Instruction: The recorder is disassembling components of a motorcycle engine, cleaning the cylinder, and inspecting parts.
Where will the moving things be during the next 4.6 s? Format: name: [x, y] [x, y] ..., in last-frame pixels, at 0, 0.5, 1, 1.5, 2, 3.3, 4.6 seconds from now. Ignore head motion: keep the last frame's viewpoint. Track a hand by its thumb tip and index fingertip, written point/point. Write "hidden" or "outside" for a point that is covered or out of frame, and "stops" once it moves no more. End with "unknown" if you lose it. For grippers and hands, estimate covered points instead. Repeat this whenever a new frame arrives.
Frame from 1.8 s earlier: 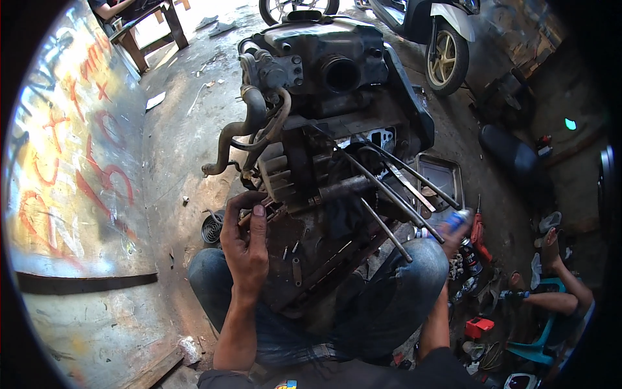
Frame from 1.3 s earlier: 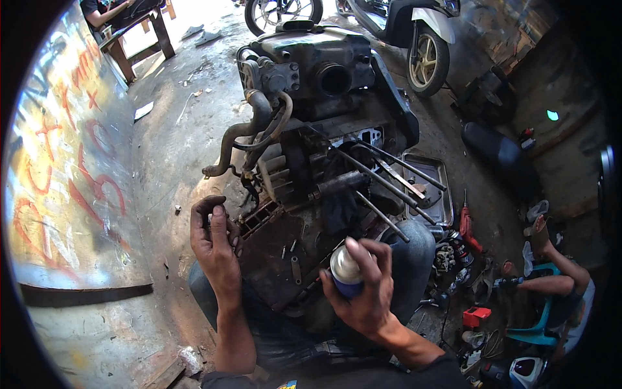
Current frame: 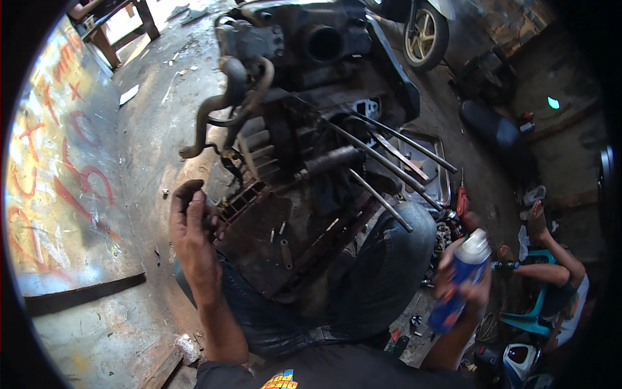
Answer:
blue spray can: [461, 282] [420, 199] [401, 171] [383, 160] stops
L-shaped wrench with black socket extension: hidden [210, 292] [209, 294] [206, 293] hidden [134, 338] [194, 227]
left hand: [197, 196]/[200, 185] [183, 266]/[182, 268] [205, 303]/[205, 304] [212, 272]/[212, 275] [190, 262]/[192, 266] [108, 319]/[114, 316] [207, 210]/[212, 218]
right hand: [462, 286]/[467, 218] [415, 187]/[429, 180] [396, 174]/[418, 162] [378, 271]/[381, 259] [409, 258]/[412, 253] [487, 174]/[479, 163] [476, 163]/[466, 150]

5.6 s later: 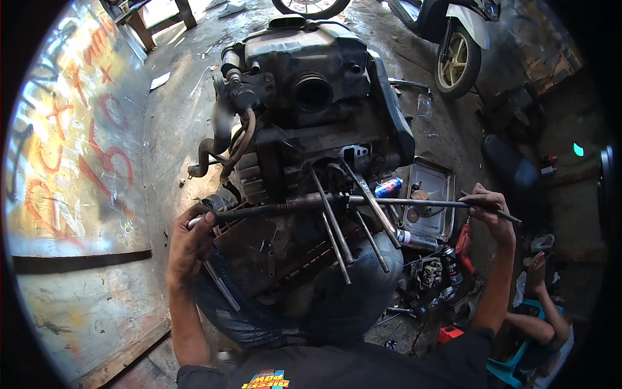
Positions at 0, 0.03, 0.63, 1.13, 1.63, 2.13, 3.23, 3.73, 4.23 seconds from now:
T-handle socket wrench: [432, 203] [432, 203] [430, 197] [434, 183] [436, 195] [432, 186] [422, 183] [431, 191] [437, 189]
left hand: [209, 214]/[210, 218] [209, 214]/[209, 218] [211, 208]/[213, 213] [214, 209]/[215, 213] [211, 209]/[214, 211] [213, 208]/[214, 210] [244, 217]/[231, 207] [247, 219]/[232, 204] [287, 223]/[280, 192]
right hand: [468, 216]/[463, 200] [468, 216]/[463, 200] [466, 210]/[460, 194] [459, 195]/[452, 181] [470, 205]/[463, 192] [462, 191]/[454, 179] [460, 172]/[464, 160] [481, 195]/[475, 173] [476, 195]/[470, 181]

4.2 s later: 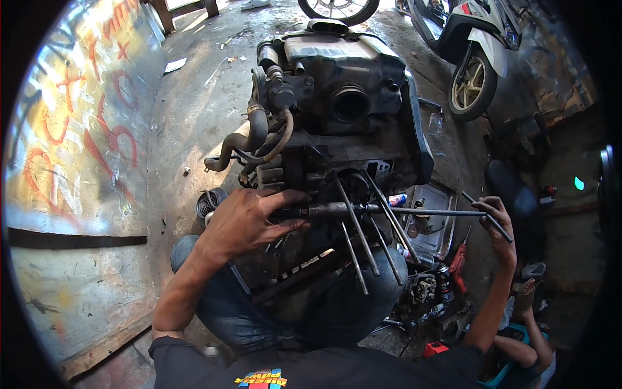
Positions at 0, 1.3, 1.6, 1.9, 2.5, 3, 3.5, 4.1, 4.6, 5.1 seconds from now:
left hand: [299, 232]/[294, 199] [312, 227]/[301, 202] [316, 226]/[301, 200] [315, 228]/[308, 199] [307, 229]/[305, 193] [305, 227]/[304, 194] [302, 226]/[304, 196] [301, 222]/[308, 194] [298, 225]/[314, 198] [305, 227]/[310, 190]

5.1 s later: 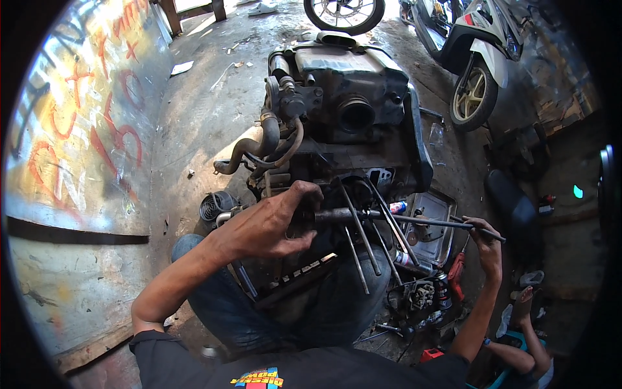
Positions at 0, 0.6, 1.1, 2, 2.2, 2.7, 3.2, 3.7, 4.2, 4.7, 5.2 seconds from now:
T-handle socket wrench: [437, 223] [438, 222] [438, 222] [439, 221] [439, 220] [436, 210] [438, 211] [441, 215] [441, 211] [440, 217] [437, 217]
left hand: [311, 231]/[316, 195] [317, 228]/[321, 173] [313, 224]/[314, 174] [314, 227]/[297, 199] [315, 231]/[307, 210] [321, 234]/[305, 208] [326, 230]/[309, 210] [326, 225]/[306, 209] [325, 223]/[311, 199] [325, 226]/[312, 198] [320, 226]/[312, 202]
right hand: [471, 230]/[467, 224] [471, 231]/[468, 223] [471, 229]/[468, 222] [473, 229]/[469, 221] [473, 227]/[469, 221] [475, 212]/[470, 207] [485, 224]/[478, 201] [482, 219]/[474, 212] [494, 197]/[487, 190] [476, 241]/[488, 200] [481, 213]/[470, 221]

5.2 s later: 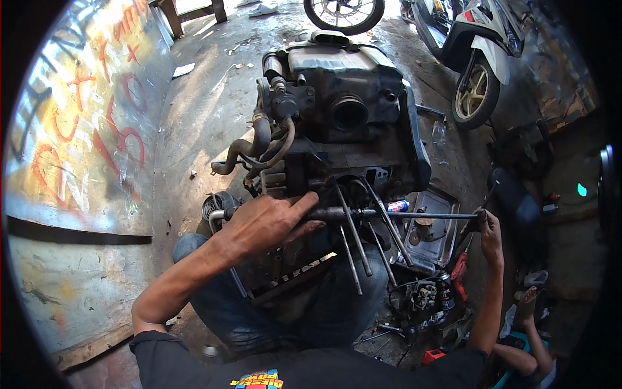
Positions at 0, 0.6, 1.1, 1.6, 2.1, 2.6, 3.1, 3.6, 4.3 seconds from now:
T-handle socket wrench: [437, 216] [434, 216] [439, 219] [417, 197] [440, 212] [463, 228] [484, 244] [442, 224] [433, 210]
L-shaped wrench with black socket extension: [216, 216] [213, 212] [214, 212] [215, 211] [231, 211] [224, 209] [220, 211] [215, 213] [213, 216]
right hand: [482, 212]/[471, 220] [477, 205]/[470, 214] [478, 238]/[481, 204] [465, 208]/[456, 215] [395, 215]/[384, 205] [386, 210]/[382, 215] [537, 249]/[533, 238] [510, 208]/[503, 207] [494, 188]/[487, 188]

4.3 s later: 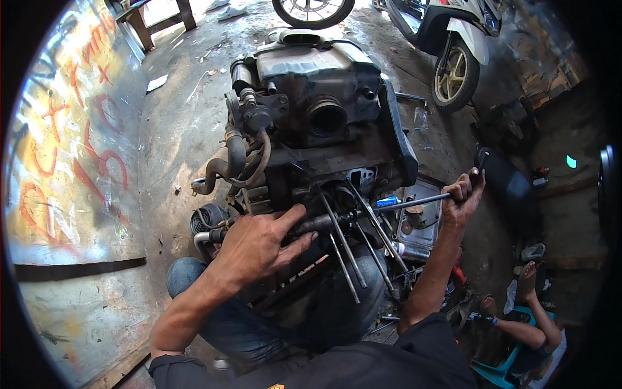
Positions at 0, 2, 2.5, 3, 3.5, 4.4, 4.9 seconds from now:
right hand: [484, 173]/[477, 175] [471, 178]/[467, 163] [458, 187]/[461, 181] [467, 196]/[460, 176] [475, 175]/[461, 185] [476, 207]/[476, 168] [482, 192]/[473, 193]

